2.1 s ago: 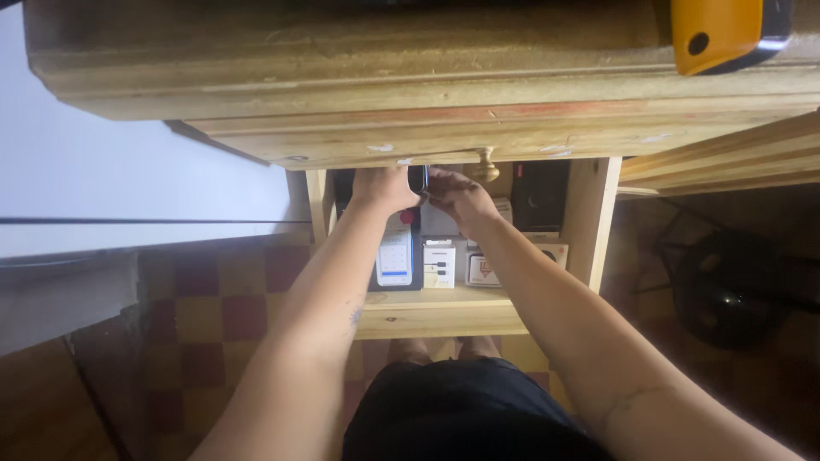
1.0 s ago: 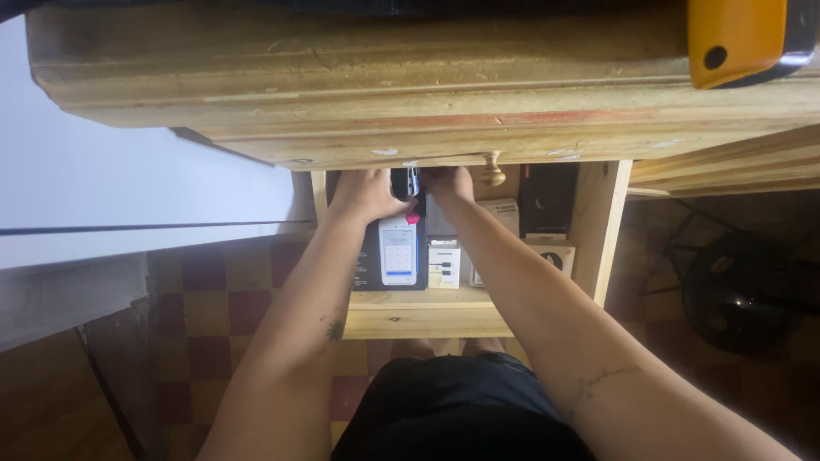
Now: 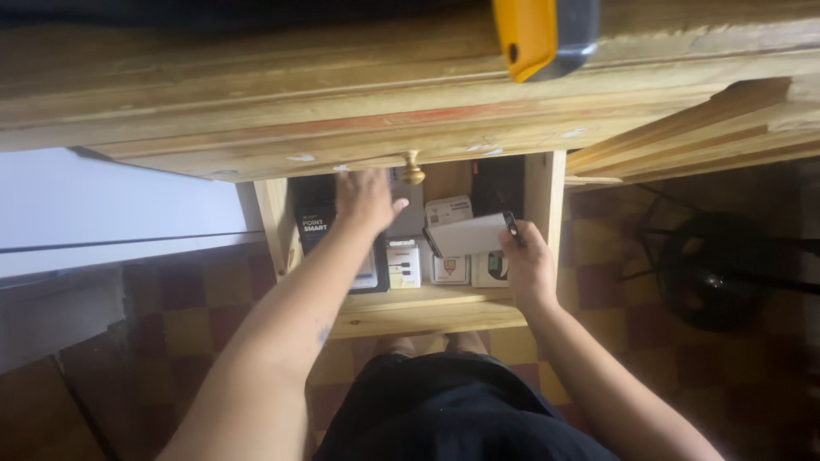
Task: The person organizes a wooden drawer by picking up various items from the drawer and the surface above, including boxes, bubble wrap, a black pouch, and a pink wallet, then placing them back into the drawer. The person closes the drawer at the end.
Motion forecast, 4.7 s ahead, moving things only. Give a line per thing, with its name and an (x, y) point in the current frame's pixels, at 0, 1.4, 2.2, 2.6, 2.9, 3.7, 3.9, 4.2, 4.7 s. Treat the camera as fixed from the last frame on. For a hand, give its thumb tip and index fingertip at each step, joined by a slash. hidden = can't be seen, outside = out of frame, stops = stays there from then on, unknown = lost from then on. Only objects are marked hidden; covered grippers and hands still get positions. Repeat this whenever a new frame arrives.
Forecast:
phone LCD screen panel: (471, 234) (466, 331) (544, 301) (515, 316) (531, 310) (523, 356) (510, 330) (485, 292) (457, 263)
white padded LCD sleeve: (407, 211) (405, 283) (362, 312) (369, 319) (371, 342) (366, 313) (370, 311) (373, 299) (398, 297)
left hand: (402, 206)/(374, 169) (432, 347)/(350, 282) (372, 343)/(308, 318) (402, 357)/(311, 316) (410, 372)/(328, 360) (395, 333)/(326, 327) (402, 330)/(334, 329) (404, 325)/(335, 300) (437, 337)/(411, 271)
right hand: (501, 234)/(501, 232) (472, 315)/(482, 297) (594, 316)/(593, 290) (592, 337)/(636, 284) (603, 332)/(681, 260) (609, 362)/(682, 304) (591, 340)/(692, 269) (567, 300)/(638, 254) (469, 277)/(491, 245)

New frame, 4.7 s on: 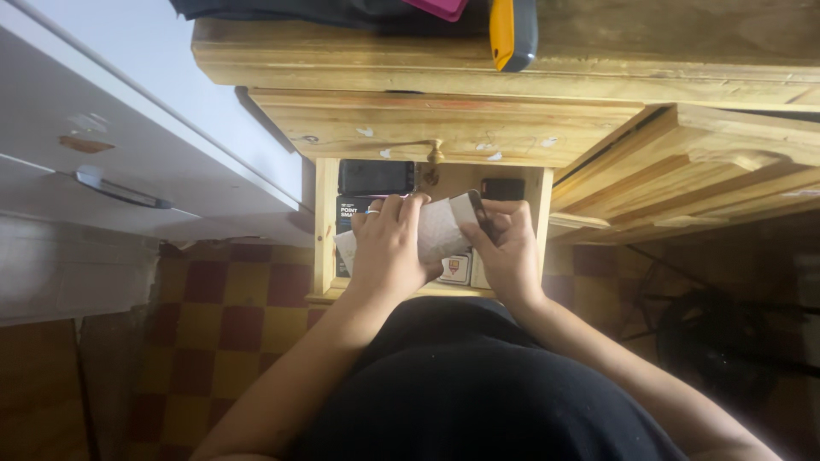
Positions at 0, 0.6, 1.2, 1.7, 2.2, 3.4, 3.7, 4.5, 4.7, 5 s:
white padded LCD sleeve: (413, 236) (421, 235) (437, 242) (431, 195) (418, 205) (418, 212) (419, 208) (430, 190) stops
left hand: (437, 265)/(426, 198) (456, 253)/(438, 198) (424, 246)/(408, 238) (368, 265)/(355, 244) (370, 193)/(372, 174) (394, 156)/(391, 147) (386, 174)/(395, 154) (405, 254)/(401, 222) (410, 249)/(406, 218) (421, 238)/(419, 204)
right hand: (466, 226)/(485, 206) (449, 243)/(453, 231) (464, 248)/(465, 242) (464, 181)/(466, 177) (439, 192)/(444, 177) (438, 203)/(433, 183) (436, 201)/(440, 186) outside outside outside

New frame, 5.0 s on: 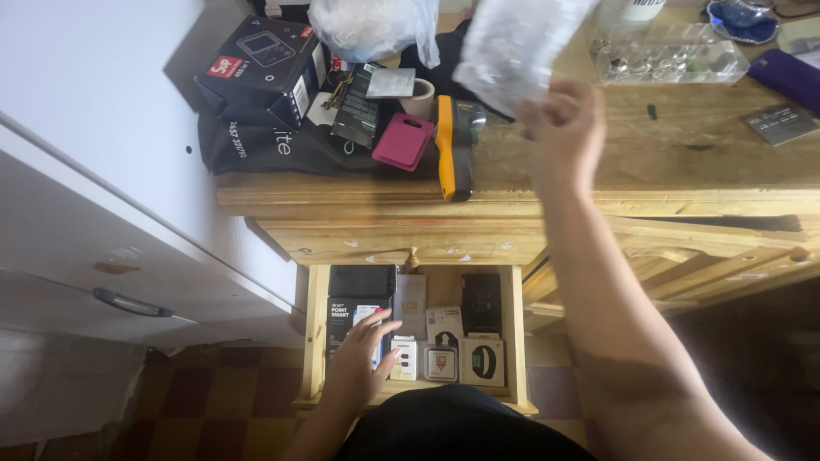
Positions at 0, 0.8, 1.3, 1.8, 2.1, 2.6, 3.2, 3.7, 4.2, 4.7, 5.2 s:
clear bubble wrap bag: (519, 45) (581, 160) stops
slim black HERA box: (360, 111) (360, 111) (345, 100) (401, 89) (430, 218) (420, 345) (418, 358) (421, 358) (427, 347) (421, 338) (420, 336)
left hand: (400, 354)/(396, 322) (415, 323)/(414, 305) (403, 331)/(400, 314) (396, 322)/(396, 299) (374, 317)/(339, 245) (400, 366)/(388, 327) (406, 377)/(397, 348) (408, 374)/(400, 347) (417, 361)/(405, 338) (413, 346)/(397, 329) (405, 341)/(391, 322)
right hand: (521, 106)/(549, 90) (484, 193)/(506, 184) (364, 141)/(338, 109) (424, 109)/(442, 91) (500, 230)/(523, 206) (484, 337)/(472, 326) (477, 344)/(463, 334) (475, 346)/(471, 334) (479, 341)/(474, 313) (477, 322)/(471, 315) (473, 317)/(472, 315)

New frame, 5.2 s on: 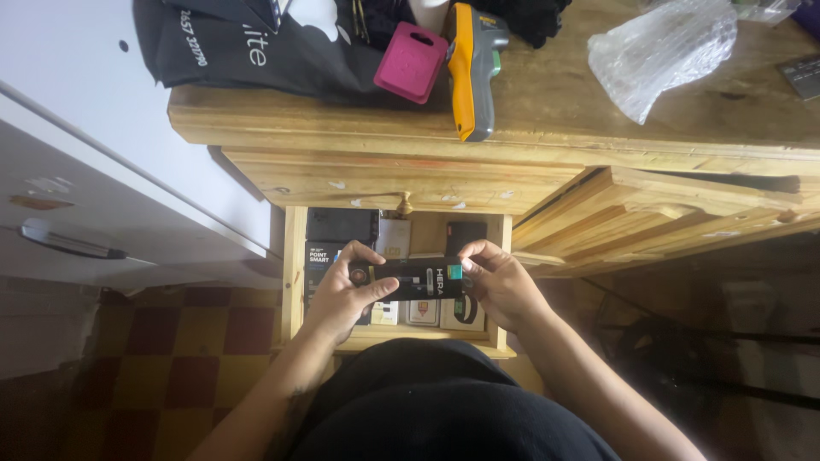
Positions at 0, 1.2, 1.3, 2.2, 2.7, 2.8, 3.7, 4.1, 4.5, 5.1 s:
slim black HERA box: (410, 278) (410, 249) (411, 251) (385, 249) (378, 253) (376, 252) (386, 248) stops
dark Sup game console box: outside outside outside outside outside outside outside outside (183, 116) (379, 259)
left hand: (394, 283)/(379, 263) (402, 251)/(385, 236) (405, 256)/(388, 243) (352, 324)/(350, 310) (345, 324)/(344, 314) (346, 322)/(345, 311) (282, 59)/(141, 7) (272, 15)/outside (277, 198)/(139, 168) (378, 329)/(321, 268)
right hand: (465, 261)/(464, 259) (456, 248)/(453, 238) (456, 251)/(456, 246) (399, 247)/(400, 231) (392, 249)/(389, 233) (395, 246)/(386, 225) (433, 264)/(438, 234) (433, 272)/(437, 243) (421, 276)/(422, 249) (420, 285)/(429, 230)

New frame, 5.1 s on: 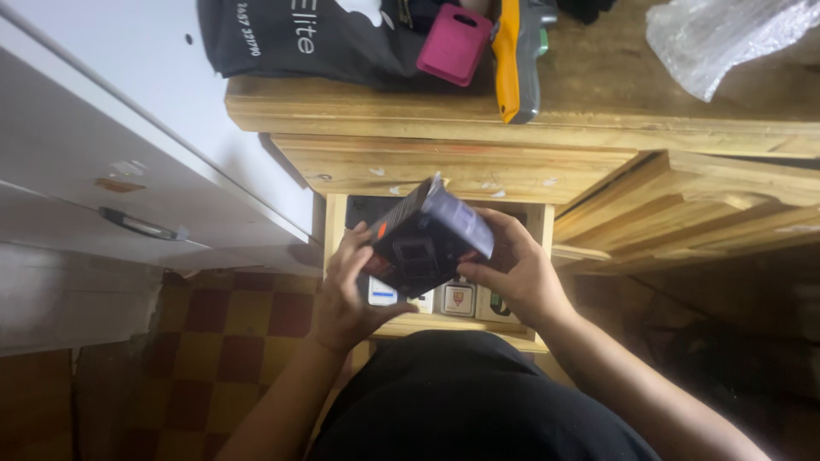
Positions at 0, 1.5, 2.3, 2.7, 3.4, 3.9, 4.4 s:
dark Sup game console box: (427, 239) (468, 266) (478, 280) (479, 283) (474, 310) (469, 298) (444, 270)
left hand: (419, 310)/(367, 248) (465, 322)/(450, 229) (467, 329)/(464, 262) (484, 325)/(470, 248) (476, 305)/(470, 253) (444, 296)/(438, 278) (418, 262)/(418, 260)
right hand: (462, 269)/(473, 215) (477, 320)/(503, 211) (498, 332)/(498, 248) (485, 324)/(489, 248) (492, 325)/(464, 254) (500, 271)/(499, 272) (463, 267)/(477, 265)

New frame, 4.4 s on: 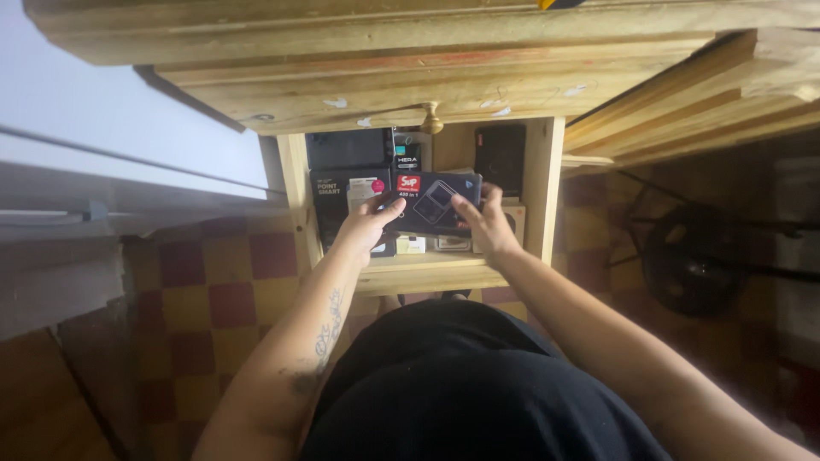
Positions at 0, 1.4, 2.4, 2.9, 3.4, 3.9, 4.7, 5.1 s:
dark Sup game console box: (436, 202) (451, 148) (503, 142) (505, 145) (505, 145) (505, 158) (508, 141) (493, 163)
black and red box: (500, 159) (553, 172) (599, 197) (619, 194) (623, 195) (606, 186) (447, 154) (420, 152)
left hand: (405, 199)/(404, 194) (447, 155)/(446, 157) (483, 154)/(468, 107) (465, 157)/(465, 139) (471, 168)/(472, 129) (477, 161)/(477, 114) (425, 174)/(411, 169) (424, 162)/(390, 145)
right hand: (459, 198)/(473, 190) (565, 206)/(564, 176) (602, 226)/(617, 201) (598, 226)/(638, 198) (602, 226)/(639, 195) (615, 221)/(629, 187) (468, 155)/(484, 128) (477, 169)/(477, 120)

